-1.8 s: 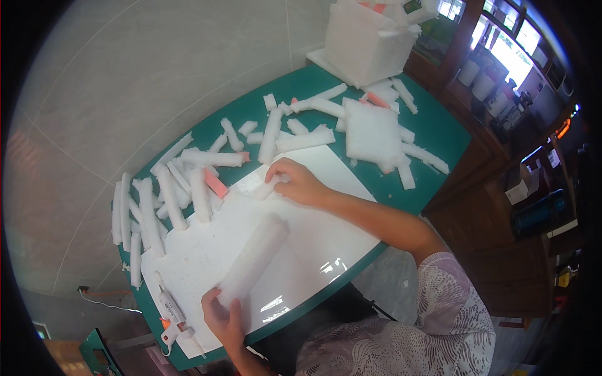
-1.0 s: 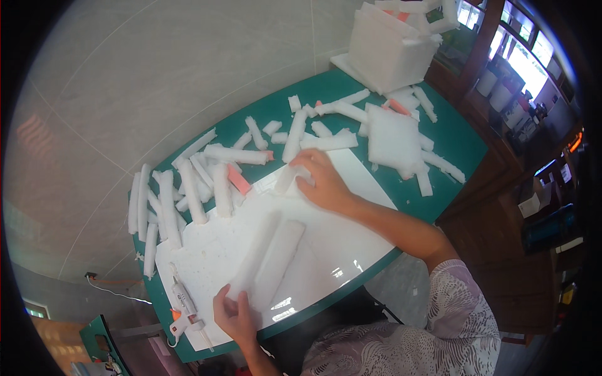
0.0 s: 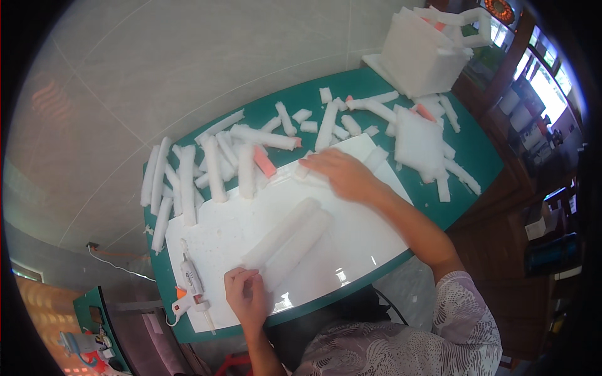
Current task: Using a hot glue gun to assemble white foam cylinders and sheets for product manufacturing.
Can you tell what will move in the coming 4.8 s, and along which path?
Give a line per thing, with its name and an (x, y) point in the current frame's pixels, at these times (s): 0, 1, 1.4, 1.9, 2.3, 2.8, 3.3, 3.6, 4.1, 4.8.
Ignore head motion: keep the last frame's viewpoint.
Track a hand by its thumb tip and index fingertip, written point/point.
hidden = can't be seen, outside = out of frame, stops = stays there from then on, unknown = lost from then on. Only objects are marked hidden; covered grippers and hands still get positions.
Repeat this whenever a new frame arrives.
square white foam sheet: (419, 142) (419, 142) (419, 142) (419, 142) (419, 142) (419, 142) (419, 142) (447, 149) (447, 149) (444, 145)
short white foam piece: (303, 170) (340, 143) (346, 147) stops
medium thick white foam strip: (373, 162) (355, 174) (355, 174) (355, 174) (355, 174) (355, 174) (355, 174) (369, 168) (380, 174) (380, 174)
medium slim white foam strip: (380, 110) (380, 110) (380, 110) (380, 110) (380, 110) (380, 110) (380, 110) (391, 122) stops
stubby white foam scrap: (351, 125) (351, 125) (351, 125) (356, 124) (358, 139) (356, 129) (352, 132) stops
right hand: (331, 169)/(308, 157) (357, 148)/(349, 143) (358, 149)/(353, 132) (358, 137)/(360, 125) (363, 129)/(365, 129) (366, 135)/(358, 121) (366, 138)/(362, 132) (419, 143)/(418, 132) (433, 150)/(430, 146) (445, 169)/(452, 149)

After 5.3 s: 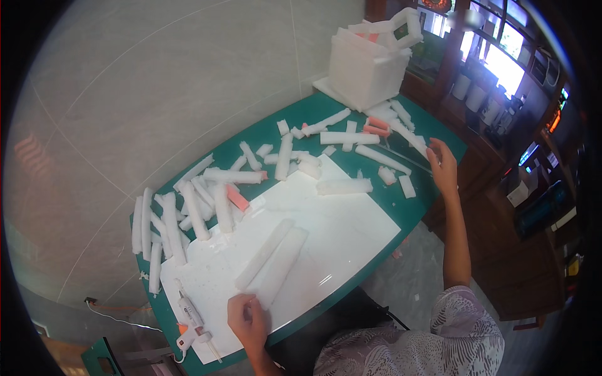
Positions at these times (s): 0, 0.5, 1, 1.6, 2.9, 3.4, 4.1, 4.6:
square white foam sheet: (412, 139) (415, 139) (405, 154) stops
small rough white foam block: (387, 175) (387, 175) (385, 173) (383, 171) (322, 261) (278, 311) (283, 319) (347, 269)
left hand: (254, 302)/(252, 298) (254, 301)/(252, 297) (253, 301)/(252, 299) (255, 301)/(254, 298) (256, 308)/(249, 303) (283, 308)/(281, 305) (284, 311)/(282, 310) (291, 328)/(289, 329)
right hand: (429, 150)/(431, 141) (433, 148)/(435, 141) (385, 184)/(386, 173) (388, 181)/(389, 167) (344, 264)/(329, 250) (307, 308)/(289, 304) (301, 317)/(284, 312) (349, 279)/(343, 257)

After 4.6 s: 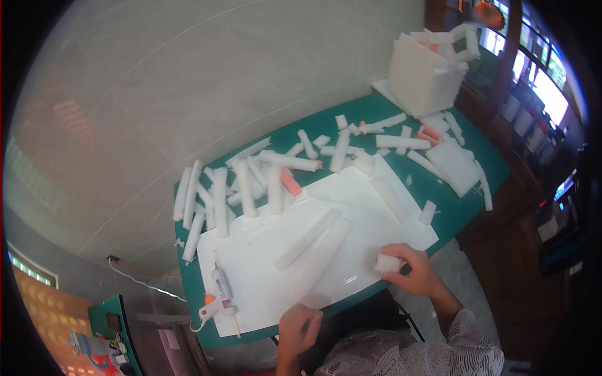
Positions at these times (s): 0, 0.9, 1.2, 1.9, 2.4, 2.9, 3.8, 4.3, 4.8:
small rough white foam block: (388, 264) (341, 290) (340, 289) (336, 293) (341, 299) (342, 301) (350, 321) (342, 305) (351, 320)
left hand: (318, 315)/(316, 316) (347, 294)/(338, 277) (345, 295)/(339, 283) (342, 294)/(335, 287) (345, 302)/(340, 295) (347, 305)/(344, 299) (353, 325)/(353, 319) (350, 310)/(347, 302) (364, 327)/(358, 318)
right hand: (384, 277)/(383, 254) (352, 299)/(343, 282) (353, 291)/(354, 283) (353, 294)/(349, 285) (358, 304)/(358, 296) (364, 311)/(360, 300) (375, 319)/(370, 316) (358, 317)/(361, 306) (374, 330)/(368, 328)

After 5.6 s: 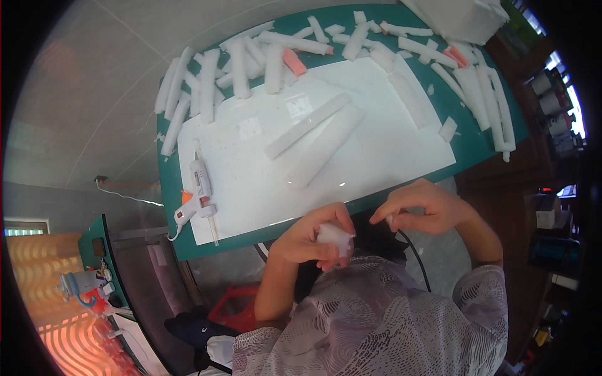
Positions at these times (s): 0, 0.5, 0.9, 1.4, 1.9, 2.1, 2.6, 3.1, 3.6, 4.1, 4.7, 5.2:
small rough white foam block: (335, 239) (300, 234) (281, 229) (280, 224) (281, 219) (283, 217) (278, 201) (330, 185) (331, 188) (294, 196) (265, 173) (268, 172)
small white foam block: (341, 39) (341, 39) (341, 39) (341, 39) (341, 39) (341, 39) (340, 87) (343, 175) (342, 179) (392, 121) hidden hidden
left hand: (337, 254)/(349, 233) (309, 244)/(304, 227) (294, 236)/(285, 222) (285, 230)/(284, 220) (289, 232)/(277, 214) (289, 229)/(273, 209) (282, 220)/(260, 192) (323, 203)/(314, 172) (323, 203)/(314, 175) (301, 206)/(287, 182) (268, 187)/(254, 167) (265, 192)/(256, 166)
right hand: (393, 229)/(384, 231) (472, 125)/(469, 113) (400, 74)/(391, 61) (345, 37)/(326, 28) (351, 30)/(340, 19) (354, 34)/(346, 25) (330, 101)/(325, 87) (345, 191)/(344, 179) (344, 194)/(344, 182) (393, 136)/(392, 103) (351, 128)/(338, 104) (352, 144)/(342, 122)

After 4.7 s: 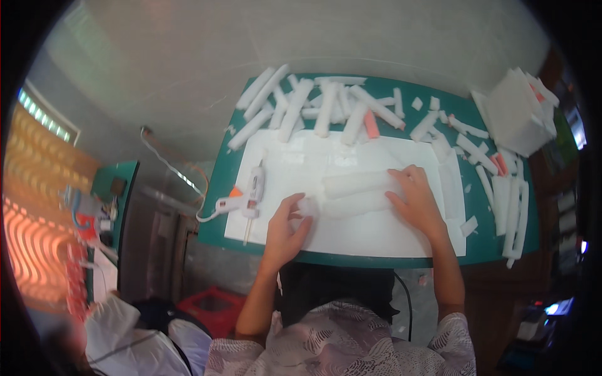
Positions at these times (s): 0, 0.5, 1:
small rough white foam block: (308, 207) (311, 207) (313, 191)
left hand: (308, 219)/(302, 198) (303, 222)/(307, 198) (231, 233)/(233, 210)
right hand: (392, 198)/(390, 175) (388, 212)/(388, 191) (381, 222)/(382, 200)

